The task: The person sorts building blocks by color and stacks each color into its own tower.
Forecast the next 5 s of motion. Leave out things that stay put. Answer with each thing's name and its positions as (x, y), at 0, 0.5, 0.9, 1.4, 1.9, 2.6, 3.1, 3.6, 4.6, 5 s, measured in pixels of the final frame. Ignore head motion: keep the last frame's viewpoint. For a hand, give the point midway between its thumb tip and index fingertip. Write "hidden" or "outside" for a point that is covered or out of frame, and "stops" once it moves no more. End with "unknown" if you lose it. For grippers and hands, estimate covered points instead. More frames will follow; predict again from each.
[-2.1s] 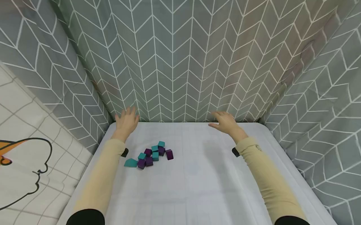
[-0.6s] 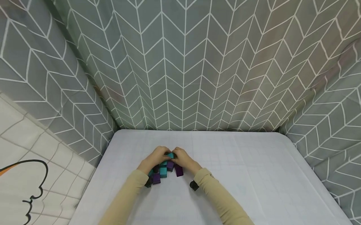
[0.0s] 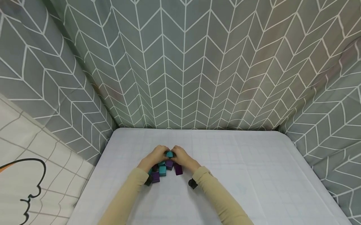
teal cube: (169, 154) (177, 130) (202, 122) (222, 160) (225, 188) (225, 193) stops
left hand: (168, 156) (176, 132) (201, 124) (221, 163) (225, 192) (225, 198) (225, 197) (225, 197) (192, 146) (165, 158)
right hand: (169, 157) (175, 133) (200, 124) (221, 164) (225, 194) (225, 199) stops

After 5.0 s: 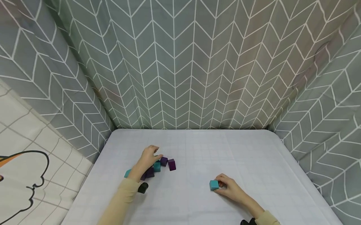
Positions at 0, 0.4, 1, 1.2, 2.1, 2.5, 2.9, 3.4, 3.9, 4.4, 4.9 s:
teal cube: hidden (155, 159) (155, 158) (155, 158) (150, 137) (162, 120) (180, 148) (198, 177) (204, 184) (206, 185) (207, 186)
left hand: (159, 153) (154, 160) (152, 163) (152, 163) (147, 141) (159, 125) (177, 152) (196, 181) (202, 188) (204, 189) (205, 191)

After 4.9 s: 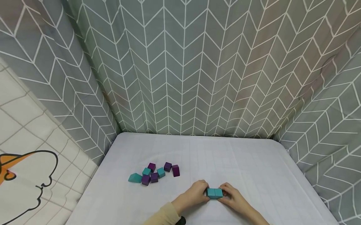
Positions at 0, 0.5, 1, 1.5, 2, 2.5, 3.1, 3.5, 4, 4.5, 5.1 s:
left hand: (209, 198) (209, 197) (209, 197) (209, 198) (207, 197) (203, 177) (185, 148) (168, 150) (162, 166) (161, 174) (161, 177)

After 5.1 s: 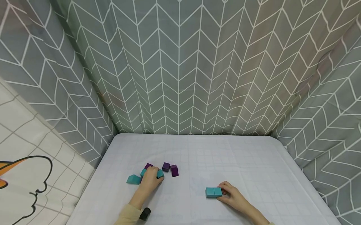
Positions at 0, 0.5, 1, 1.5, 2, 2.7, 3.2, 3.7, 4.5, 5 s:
teal cube: (160, 174) (160, 173) (161, 167) (164, 150) (180, 155) (212, 184) (218, 189) stops
left hand: (159, 178) (159, 178) (160, 171) (164, 153) (181, 158) (213, 189) (218, 195) (218, 196) (219, 195) (227, 193)

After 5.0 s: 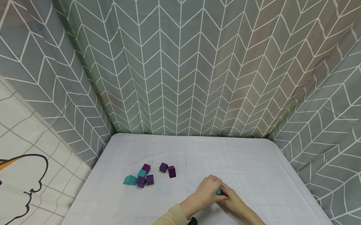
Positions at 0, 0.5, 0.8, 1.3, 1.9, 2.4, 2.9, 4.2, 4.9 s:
teal cube: (142, 173) (142, 173) (142, 173) (142, 173) (142, 173) (142, 172) (142, 172) (136, 156) (166, 160)
left hand: (224, 194) (224, 183) (206, 162) (166, 150) (144, 167) (142, 171) (141, 176) (134, 158) (166, 162)

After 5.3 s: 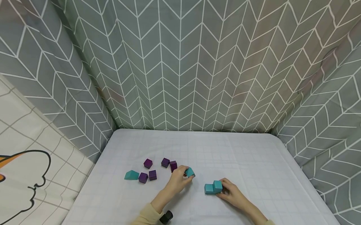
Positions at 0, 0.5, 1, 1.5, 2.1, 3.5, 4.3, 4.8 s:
teal cube: (190, 173) (205, 182) (210, 184) stops
left hand: (191, 175) (207, 185) (211, 186) (212, 187) (212, 187) (160, 156) (127, 175) (125, 179)

